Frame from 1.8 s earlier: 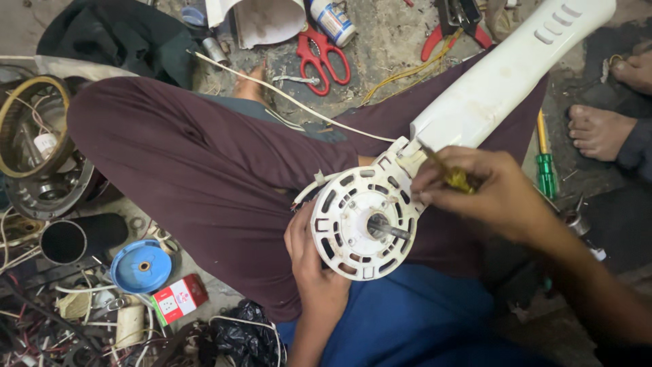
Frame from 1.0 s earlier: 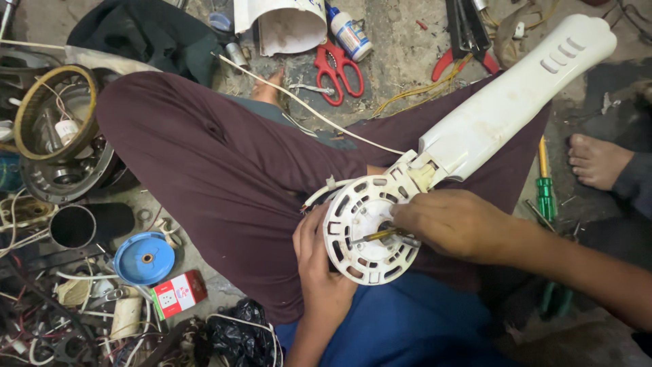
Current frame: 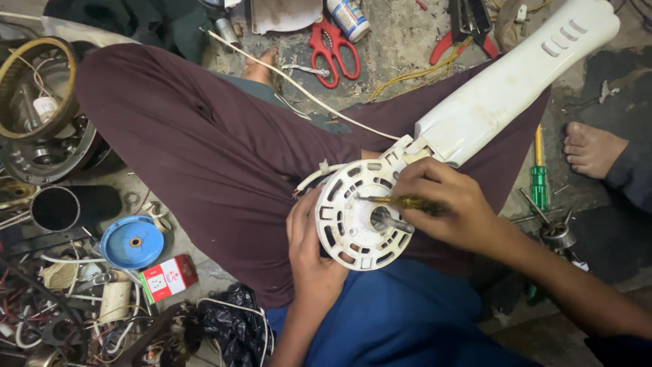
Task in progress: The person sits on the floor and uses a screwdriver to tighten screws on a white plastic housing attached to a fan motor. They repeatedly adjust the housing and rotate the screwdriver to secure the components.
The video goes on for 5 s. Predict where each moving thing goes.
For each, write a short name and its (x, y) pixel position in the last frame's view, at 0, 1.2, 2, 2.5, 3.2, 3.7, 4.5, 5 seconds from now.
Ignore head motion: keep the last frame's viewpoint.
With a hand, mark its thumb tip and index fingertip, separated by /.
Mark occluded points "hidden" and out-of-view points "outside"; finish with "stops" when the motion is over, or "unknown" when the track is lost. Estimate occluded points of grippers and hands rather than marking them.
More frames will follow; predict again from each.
fan motor with white plastic housing and arm: (369, 204) (369, 197) (371, 205) (375, 220) (371, 216) (373, 208) (368, 215) (365, 217)
yellow-handled screwdriver: (407, 203) (398, 200) (398, 207) (400, 211) (398, 209) (403, 201) (396, 215) (403, 199)
left hand: (365, 235)/(329, 193) (365, 232)/(329, 188) (361, 240)/(336, 190) (343, 251)/(340, 196) (227, 217)/(138, 131) (310, 133)/(263, 20) (271, 145)/(206, 32) (330, 220)/(306, 153)
right hand: (403, 213)/(395, 195) (396, 214)/(395, 189) (399, 218)/(392, 195) (399, 225)/(397, 197) (397, 220)/(398, 198) (400, 214)/(398, 192) (397, 221)/(396, 198) (389, 218)/(401, 184)

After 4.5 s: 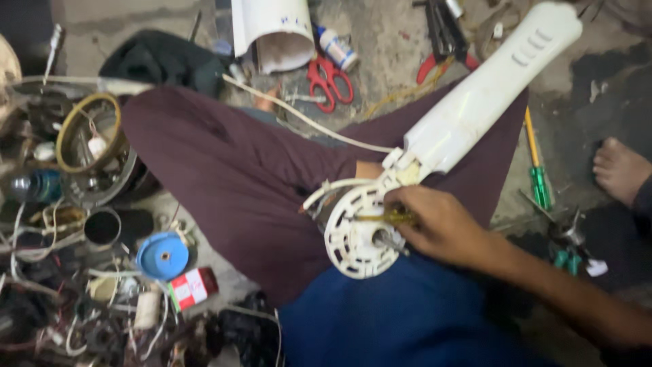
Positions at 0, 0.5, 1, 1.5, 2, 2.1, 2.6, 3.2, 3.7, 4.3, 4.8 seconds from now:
fan motor with white plastic housing and arm: (367, 220) (365, 222) (380, 223) (382, 222) (378, 222) (377, 223) (376, 225) (378, 219) (373, 245) (377, 237) (373, 236)
yellow-handled screwdriver: (393, 218) (399, 202) (408, 190) (434, 209) (426, 225) (425, 225) (422, 228) (427, 227) (436, 230) (441, 225) (455, 227)
left hand: (257, 155)/(203, 75) (319, 218)/(294, 163) (382, 228)/(383, 210) (374, 219)/(388, 212) (375, 216)/(384, 212) (377, 217)/(384, 212) (382, 217)/(387, 193) (388, 259)/(357, 198) (412, 235)/(435, 174) (412, 209)/(433, 185) (438, 220)/(458, 181)
right hand: (395, 224)/(391, 202) (387, 222)/(395, 189) (389, 222)/(402, 181) (445, 228)/(435, 202) (447, 245)/(436, 225) (447, 245)/(436, 225) (440, 248)/(428, 226) (437, 243)/(428, 207) (417, 231)/(432, 210) (478, 253)/(474, 225) (492, 254)/(480, 218)

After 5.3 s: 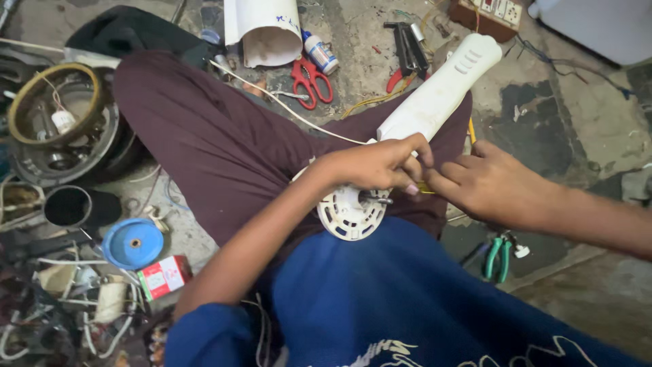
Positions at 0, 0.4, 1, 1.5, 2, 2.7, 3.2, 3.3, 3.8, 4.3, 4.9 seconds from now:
fan motor with white plastic housing and arm: (352, 202) (357, 187) (360, 187) (359, 187) (361, 188) (361, 189) (373, 179) (373, 179) (367, 163) (366, 139) (363, 141)
yellow-handled screwdriver: (423, 189) (405, 186) (404, 204) (410, 199) (411, 193) (400, 201) (471, 108) (460, 71) (387, 44) (388, 83) (389, 179)
left hand: (419, 193)/(433, 165) (347, 126)/(364, 141) (350, 134)/(362, 147) (346, 134)/(363, 149) (345, 135)/(362, 156) (351, 141)/(360, 156) (317, 138)/(332, 139) (309, 144)/(324, 142) (350, 221)/(345, 204) (356, 192)/(359, 185) (350, 198)/(353, 190)
right hand: (451, 195)/(442, 180) (421, 200)/(415, 176) (411, 198)/(421, 201) (408, 197)/(414, 203) (420, 207)/(420, 184) (405, 211)/(413, 201) (449, 120)/(453, 131) (443, 82)/(447, 80) (398, 70)/(394, 54) (405, 38)/(402, 37) (381, 191)/(386, 171)

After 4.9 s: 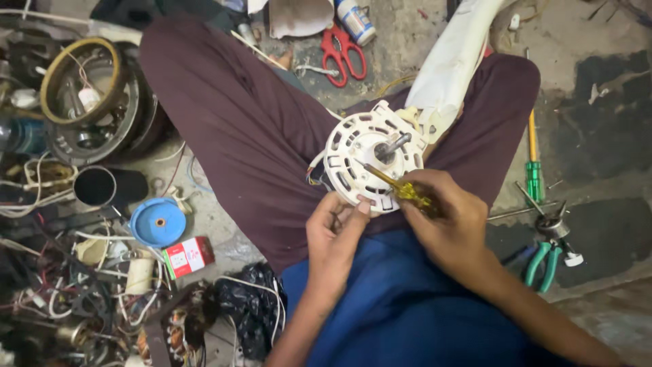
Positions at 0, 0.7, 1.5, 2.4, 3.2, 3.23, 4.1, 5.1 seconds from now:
fan motor with white plastic housing and arm: (379, 149) (362, 148) (362, 153) (363, 165) (362, 167) (361, 167) (357, 162) (364, 158)
yellow-handled screwdriver: (405, 190) (356, 185) (381, 185) (374, 202) (422, 177) (422, 177) (406, 174) (391, 167)
left hand: (362, 206)/(366, 197) (366, 207)/(366, 201) (365, 208)/(330, 186) (363, 206)/(357, 182) (366, 202)/(356, 187) (366, 202)/(356, 186) (365, 198)/(353, 181) (383, 216)/(358, 154)
right hand: (396, 201)/(403, 181) (372, 197)/(370, 165) (380, 194)/(399, 172) (379, 205)/(385, 187) (441, 185)/(460, 157) (439, 185)/(459, 158) (425, 182)/(428, 152) (403, 171)/(397, 142)

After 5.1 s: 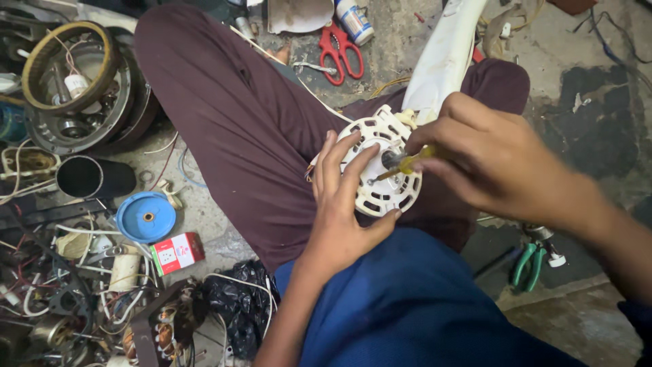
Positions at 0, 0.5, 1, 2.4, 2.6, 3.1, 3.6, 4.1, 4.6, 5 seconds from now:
fan motor with white plastic housing and arm: (383, 153) (395, 152) (395, 159) (382, 170) (370, 164) (367, 153) (367, 160) (368, 157) (373, 158) (371, 162)
yellow-handled screwdriver: (410, 163) (427, 151) (418, 162) (401, 189) (400, 189) (392, 183) (426, 196) (409, 188) (430, 204) (408, 191)
left hand: (395, 213)/(375, 149) (399, 178)/(401, 117) (386, 171)/(386, 136) (351, 173)/(345, 138) (339, 167)/(336, 132) (338, 158)/(336, 122) (344, 165)/(343, 126) (343, 161)/(343, 125) (350, 167)/(348, 128) (351, 166)/(348, 127)
right hand: (421, 168)/(416, 138) (425, 169)/(424, 126) (455, 165)/(447, 132) (444, 196)/(418, 179) (412, 206)/(425, 187) (435, 201)/(419, 182) (416, 212)/(437, 201) (450, 214)/(425, 188) (428, 223)/(448, 216) (445, 203)/(425, 181)

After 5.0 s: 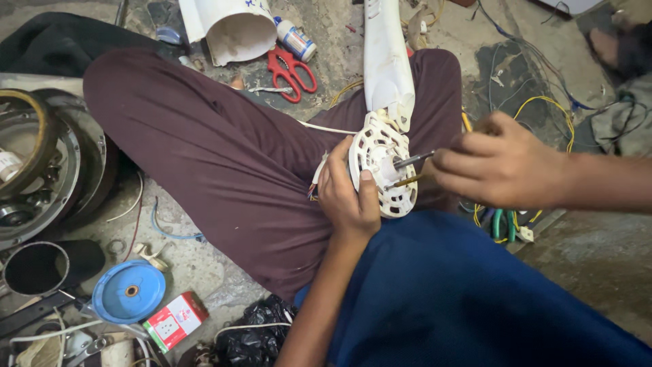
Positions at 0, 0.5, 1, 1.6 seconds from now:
yellow-handled screwdriver: (418, 178) (422, 179) (418, 178) (435, 186)
right hand: (452, 179)/(432, 165) (441, 186)/(442, 173) (459, 191)/(431, 165) (442, 201)/(438, 170)

